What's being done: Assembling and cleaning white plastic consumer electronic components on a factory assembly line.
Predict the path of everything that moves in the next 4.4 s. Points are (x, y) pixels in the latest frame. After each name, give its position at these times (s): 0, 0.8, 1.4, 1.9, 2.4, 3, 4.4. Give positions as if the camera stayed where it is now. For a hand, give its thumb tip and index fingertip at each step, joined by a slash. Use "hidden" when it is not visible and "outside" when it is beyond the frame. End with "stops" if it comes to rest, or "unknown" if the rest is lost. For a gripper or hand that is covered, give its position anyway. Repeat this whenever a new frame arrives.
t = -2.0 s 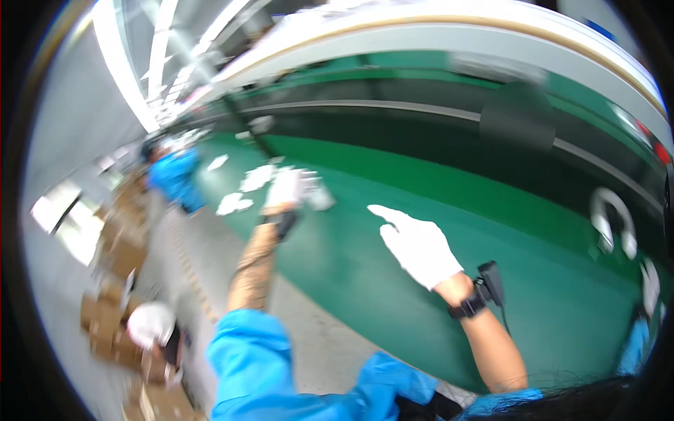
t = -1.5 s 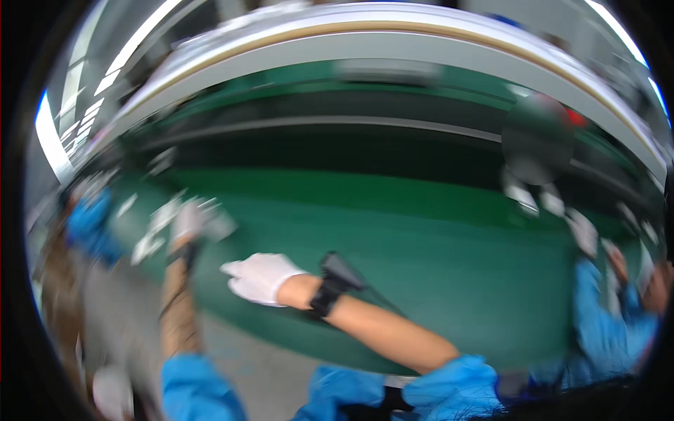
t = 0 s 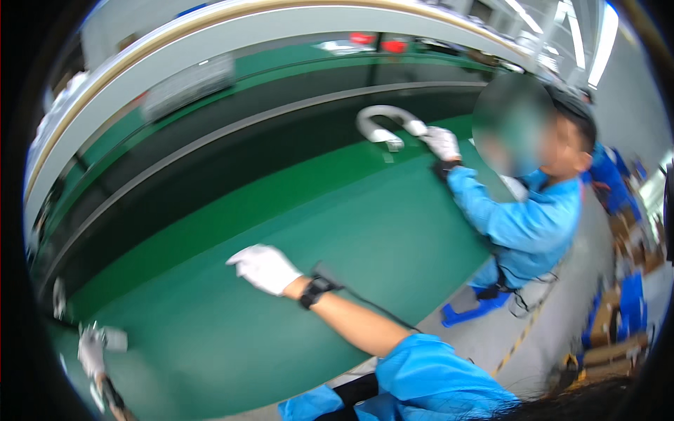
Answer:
left hand: (96, 337)/(95, 333) (107, 330)/(105, 332) (105, 325)/(104, 327) stops
right hand: (243, 266)/(236, 263) (262, 250)/(251, 251) stops

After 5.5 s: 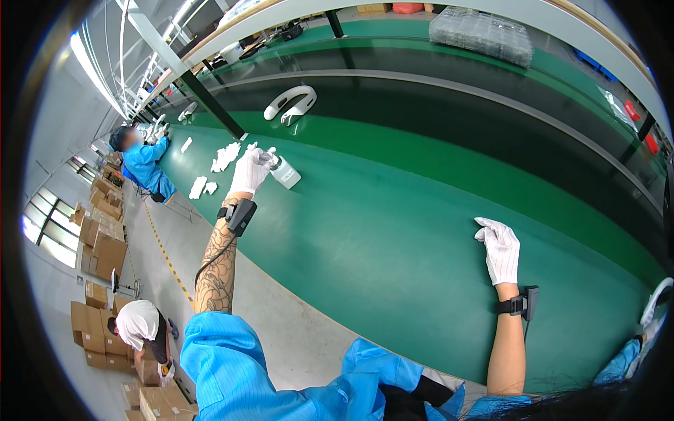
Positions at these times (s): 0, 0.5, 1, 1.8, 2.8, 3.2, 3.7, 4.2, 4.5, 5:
left hand: (269, 158)/(266, 158) (273, 159)/(271, 159) (273, 159)/(269, 159) (274, 161)/(271, 160) (274, 159)/(271, 155) (286, 151)/(279, 153) (274, 149)/(267, 151) (276, 151)/(276, 146) (277, 151)/(276, 147) (265, 153)/(263, 149)
right hand: (489, 231)/(480, 222) (491, 232)/(482, 223) (490, 231)/(482, 223) (491, 231)/(481, 223) (490, 232)/(480, 223) (494, 242)/(486, 245) (499, 243)/(491, 235) (498, 242)/(489, 236) (495, 245)/(492, 234) (497, 240)/(488, 233)

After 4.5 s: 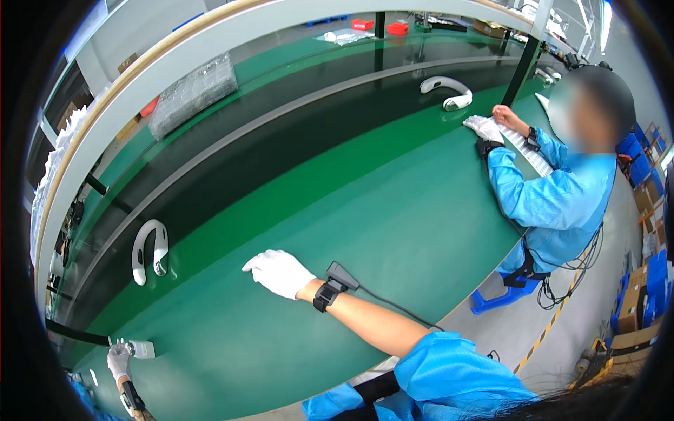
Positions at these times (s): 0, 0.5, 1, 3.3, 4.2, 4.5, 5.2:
small white cleaning wipe: hidden hidden hidden hidden (272, 258) (265, 265) (263, 269)
right hand: (257, 273)/(250, 268) (253, 270)/(248, 271) (254, 271)/(249, 272) (250, 273)/(243, 273) (279, 258)/(272, 241) (266, 265)/(261, 246) (265, 267)/(263, 254)

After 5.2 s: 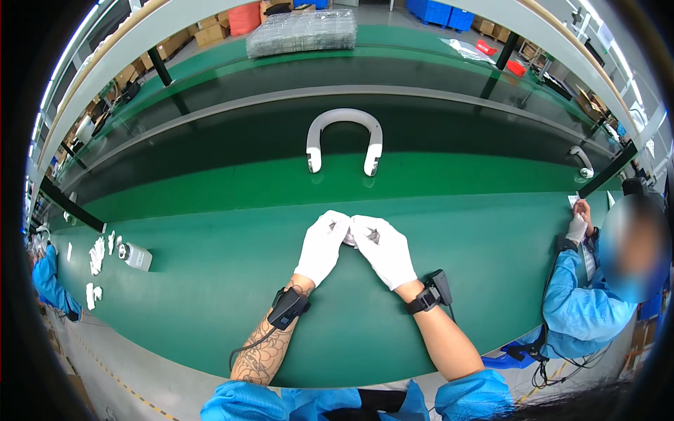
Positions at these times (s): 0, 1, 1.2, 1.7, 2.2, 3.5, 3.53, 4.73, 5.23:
small white cleaning wipe: (351, 235) (367, 225) (364, 226) (364, 222) (362, 224) (364, 213) (365, 213) (352, 218) (348, 212)
left hand: (345, 223)/(349, 225) (354, 227)/(358, 220) (355, 230)/(357, 222) (357, 230)/(357, 221) (357, 233)/(358, 226) (350, 237)/(348, 219) (350, 237)/(347, 219) (341, 239)/(336, 225) (334, 231)/(331, 220)
right hand: (356, 234)/(358, 220) (373, 222)/(371, 217) (371, 222)/(370, 214) (372, 219)/(372, 209) (372, 222)/(371, 211) (372, 214)/(370, 208) (370, 216)/(369, 209) (357, 221)/(354, 212) (346, 220)/(346, 213)

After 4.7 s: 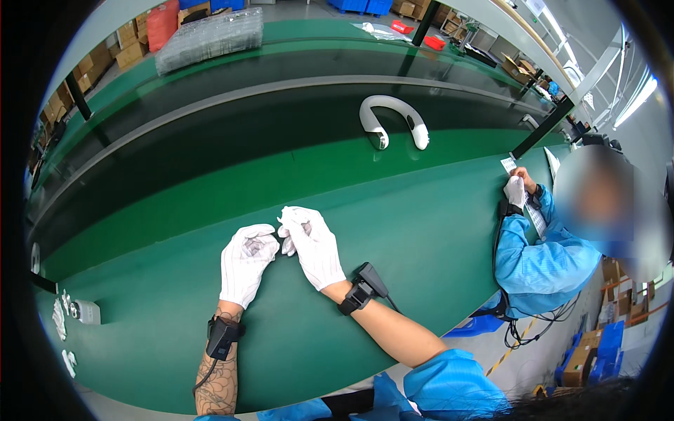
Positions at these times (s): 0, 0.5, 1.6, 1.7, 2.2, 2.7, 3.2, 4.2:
small white cleaning wipe: (282, 220) (277, 215) (270, 220) stops
right hand: (288, 222)/(284, 214) (277, 223)/(276, 216) (272, 225)/(276, 219) (272, 227)/(275, 220) (273, 224)/(274, 216) (275, 225)/(276, 219) stops

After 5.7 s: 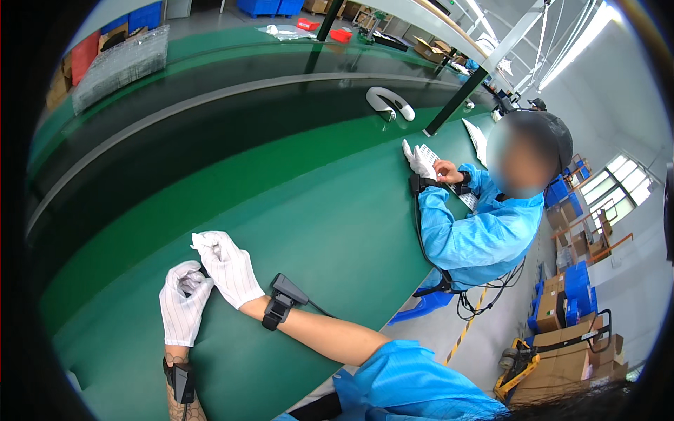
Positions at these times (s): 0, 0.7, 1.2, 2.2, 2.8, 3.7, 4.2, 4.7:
small white cleaning wipe: (197, 241) (191, 243) (187, 251) (185, 253) (188, 251) (190, 251) stops
left hand: (207, 280)/(195, 266) (198, 275)/(188, 263) (187, 270)/(182, 265) (183, 269)/(180, 262) (186, 271)/(186, 267) (194, 272)/(171, 243) (193, 271)/(185, 261) (195, 272)/(177, 247)
right hand: (205, 244)/(205, 232) (196, 249)/(194, 236) (193, 255)/(189, 240) (190, 257)/(190, 240) (192, 257)/(191, 241) (195, 255)/(194, 243) stops

